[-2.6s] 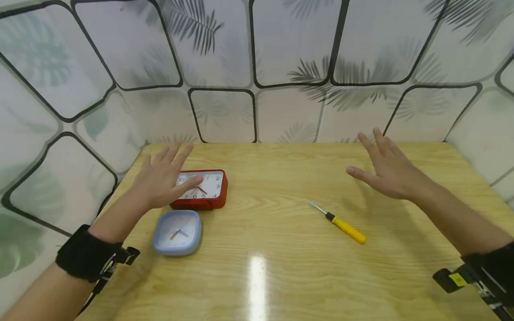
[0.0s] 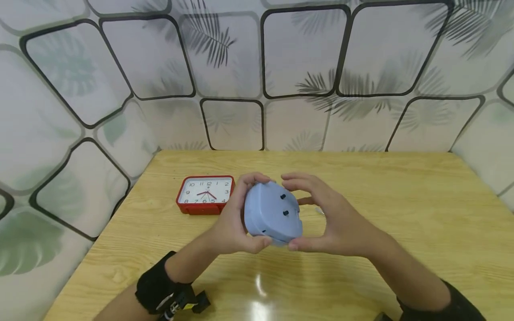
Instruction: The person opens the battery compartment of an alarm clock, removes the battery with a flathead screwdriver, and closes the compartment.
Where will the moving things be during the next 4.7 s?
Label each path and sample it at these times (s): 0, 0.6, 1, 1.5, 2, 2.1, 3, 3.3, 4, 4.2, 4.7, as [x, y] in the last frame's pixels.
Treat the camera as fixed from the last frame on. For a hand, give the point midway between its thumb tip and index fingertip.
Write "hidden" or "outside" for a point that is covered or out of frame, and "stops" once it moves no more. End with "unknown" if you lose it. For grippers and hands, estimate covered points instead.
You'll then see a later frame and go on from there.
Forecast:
light blue alarm clock: [273, 213] [283, 204] [283, 202] [281, 217] [285, 214] [287, 213] [287, 226] [287, 233] [286, 238] stops
light blue battery cover: hidden hidden [301, 209] [284, 230] [286, 226] [288, 225] [287, 234] [287, 241] [286, 245] [284, 246] [280, 245]
left hand: [271, 206] [275, 195] [278, 202] [274, 209] [276, 202] [277, 200] [281, 227] [280, 234] stops
right hand: [286, 213] [287, 209] [285, 207] [287, 215] [286, 212] [288, 210] [286, 225] [286, 233] [284, 235] [287, 239] [288, 246]

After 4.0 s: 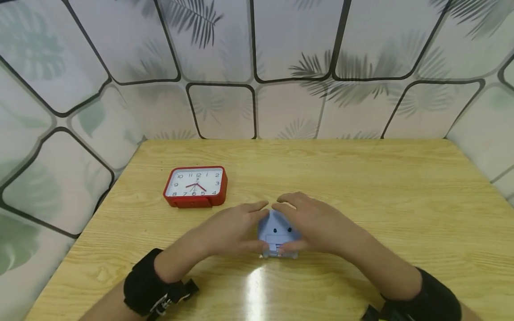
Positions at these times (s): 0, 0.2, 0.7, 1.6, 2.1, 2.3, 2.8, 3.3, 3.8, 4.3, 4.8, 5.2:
light blue battery cover: [279, 240] [277, 241] [273, 240] [271, 239] [269, 237] [269, 235] [292, 211] [314, 189] [323, 193] [331, 197] hidden hidden
yellow-handled flathead screwdriver: hidden hidden [339, 219] [339, 219] [339, 219] [339, 219] [339, 219] [339, 219] [339, 219] [339, 219] [338, 219] [330, 210]
left hand: [270, 229] [270, 228] [271, 229] [272, 230] [272, 230] [271, 230] [271, 229] [267, 234] [261, 238] [274, 244] [267, 237] [269, 238]
right hand: [277, 229] [280, 234] [281, 241] [282, 244] [282, 241] [283, 241] [291, 229] [326, 197] [340, 203] [336, 204] [332, 218] [325, 211]

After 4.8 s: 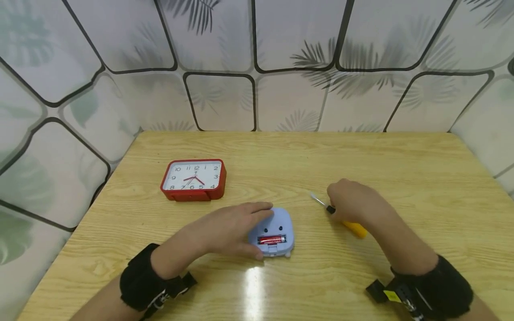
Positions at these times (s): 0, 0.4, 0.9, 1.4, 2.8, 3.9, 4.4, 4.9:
yellow-handled flathead screwdriver: [340, 215] [332, 206] [315, 187] [312, 194] [291, 218] [305, 217] [314, 218] [319, 221]
right hand: [334, 214] [326, 207] [312, 191] [307, 186] [284, 221] [302, 225] [316, 223] [321, 227]

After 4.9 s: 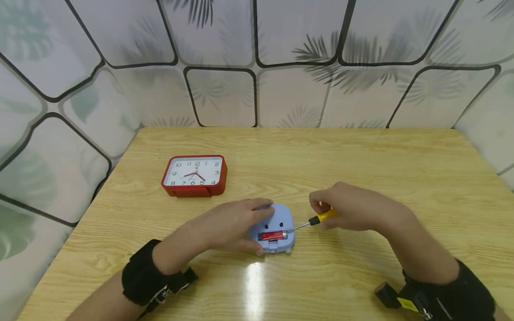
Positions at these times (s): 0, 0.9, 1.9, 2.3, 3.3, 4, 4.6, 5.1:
yellow-handled flathead screwdriver: [320, 218] [331, 212] [327, 213] hidden hidden hidden [330, 217] [330, 217]
red AA battery: [273, 235] [273, 238] [273, 238] [273, 238] [273, 235] [284, 233] [329, 191] [350, 183]
left hand: [269, 230] [277, 244] [276, 244] [276, 243] [270, 230] unknown
right hand: [322, 224] [328, 219] [322, 216] [303, 213] [287, 237] [296, 232] [335, 193] [354, 181]

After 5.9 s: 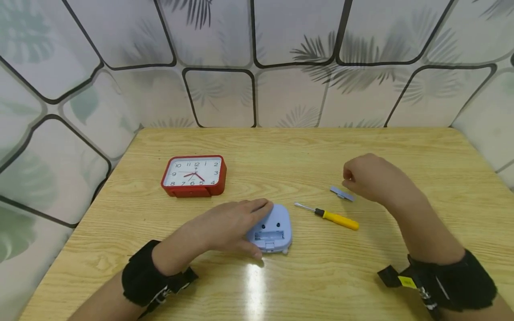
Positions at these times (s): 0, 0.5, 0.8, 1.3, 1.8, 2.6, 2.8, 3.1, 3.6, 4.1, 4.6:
light blue battery cover: [342, 194] [335, 191] [330, 198] [303, 216] [271, 236] [269, 237] [270, 237] [271, 238] [269, 237] [267, 237] hidden
left hand: [269, 231] [269, 229] [269, 230] [269, 229] [268, 229] [269, 229] [270, 226] [270, 219] [275, 227] [273, 227] [270, 213]
right hand: [346, 186] [340, 198] [335, 203] [308, 220] [285, 240] [278, 238] [277, 238] [276, 240] [274, 241] [273, 244] [275, 238]

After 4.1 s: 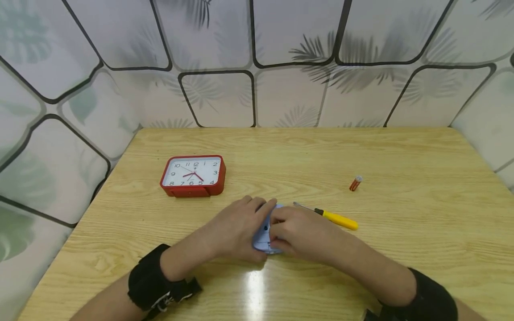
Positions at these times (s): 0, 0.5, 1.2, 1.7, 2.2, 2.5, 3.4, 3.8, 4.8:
light blue alarm clock: [271, 228] [266, 219] [265, 203] [264, 206] [259, 217] [248, 224] [219, 231] [216, 230] [194, 226]
left hand: [272, 227] [269, 213] [266, 200] [267, 202] [265, 214] [256, 219] [232, 230] [241, 223] [215, 221]
right hand: [272, 244] [274, 238] [278, 218] [277, 219] [283, 221] [307, 212] [324, 216] stops

